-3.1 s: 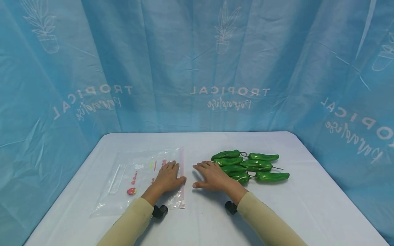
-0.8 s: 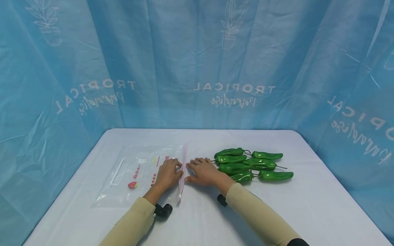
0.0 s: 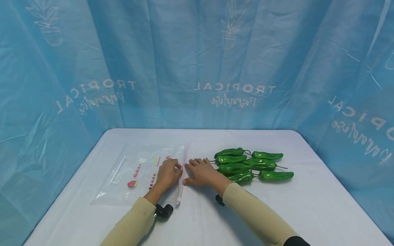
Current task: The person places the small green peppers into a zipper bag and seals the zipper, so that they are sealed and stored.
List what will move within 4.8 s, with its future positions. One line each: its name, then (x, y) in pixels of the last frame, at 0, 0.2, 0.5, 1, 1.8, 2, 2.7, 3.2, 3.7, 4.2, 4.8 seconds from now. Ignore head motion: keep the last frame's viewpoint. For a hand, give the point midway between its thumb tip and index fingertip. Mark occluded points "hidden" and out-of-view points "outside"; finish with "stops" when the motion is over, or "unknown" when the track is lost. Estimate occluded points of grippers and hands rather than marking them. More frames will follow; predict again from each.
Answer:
left hand: (177, 168) (177, 168) (176, 167) (175, 165) (175, 163) (174, 163) (173, 161) (172, 159) (174, 162) (172, 159) (170, 157)

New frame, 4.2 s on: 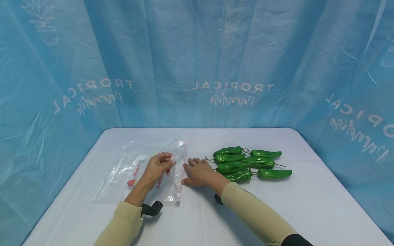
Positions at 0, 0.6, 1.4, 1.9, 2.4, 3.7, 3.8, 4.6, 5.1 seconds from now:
left hand: (171, 158) (169, 156) (166, 154) (167, 155) (167, 155) (166, 152) (166, 152) (166, 150) (165, 149)

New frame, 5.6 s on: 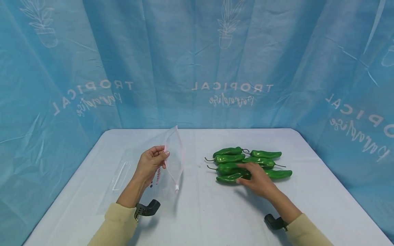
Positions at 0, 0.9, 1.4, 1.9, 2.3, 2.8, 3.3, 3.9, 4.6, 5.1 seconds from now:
green pepper: (233, 178) (234, 180) (234, 184) (234, 182) (232, 179) (225, 172) (212, 165) (201, 156) (193, 155) (187, 157)
right hand: (232, 172) (235, 178) (236, 181) (235, 180) (233, 176) (226, 169) (216, 163) (204, 155) (194, 153) (189, 154)

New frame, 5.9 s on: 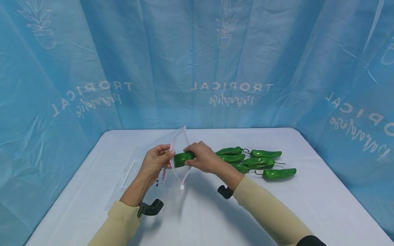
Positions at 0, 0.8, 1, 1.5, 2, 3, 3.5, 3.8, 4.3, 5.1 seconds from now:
green pepper: (181, 160) (178, 162) (177, 162) (174, 164) (167, 170) (162, 171) stops
left hand: (170, 150) (169, 148) (168, 148) (167, 146) (166, 145) (162, 145) stops
right hand: (180, 157) (175, 159) (174, 157) (188, 154) (211, 159) (258, 167) (272, 170) (276, 171) (278, 174) (278, 176)

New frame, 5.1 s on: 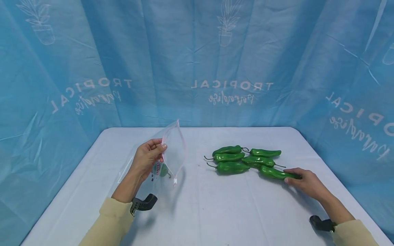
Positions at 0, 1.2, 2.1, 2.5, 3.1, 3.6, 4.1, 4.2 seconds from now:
green pepper: (278, 174) (246, 162) (216, 156) (209, 156) (199, 155) (190, 156) (186, 157) (185, 158)
right hand: (278, 175) (246, 163) (218, 156) (212, 155) (200, 154) (192, 154) (185, 154) (183, 154)

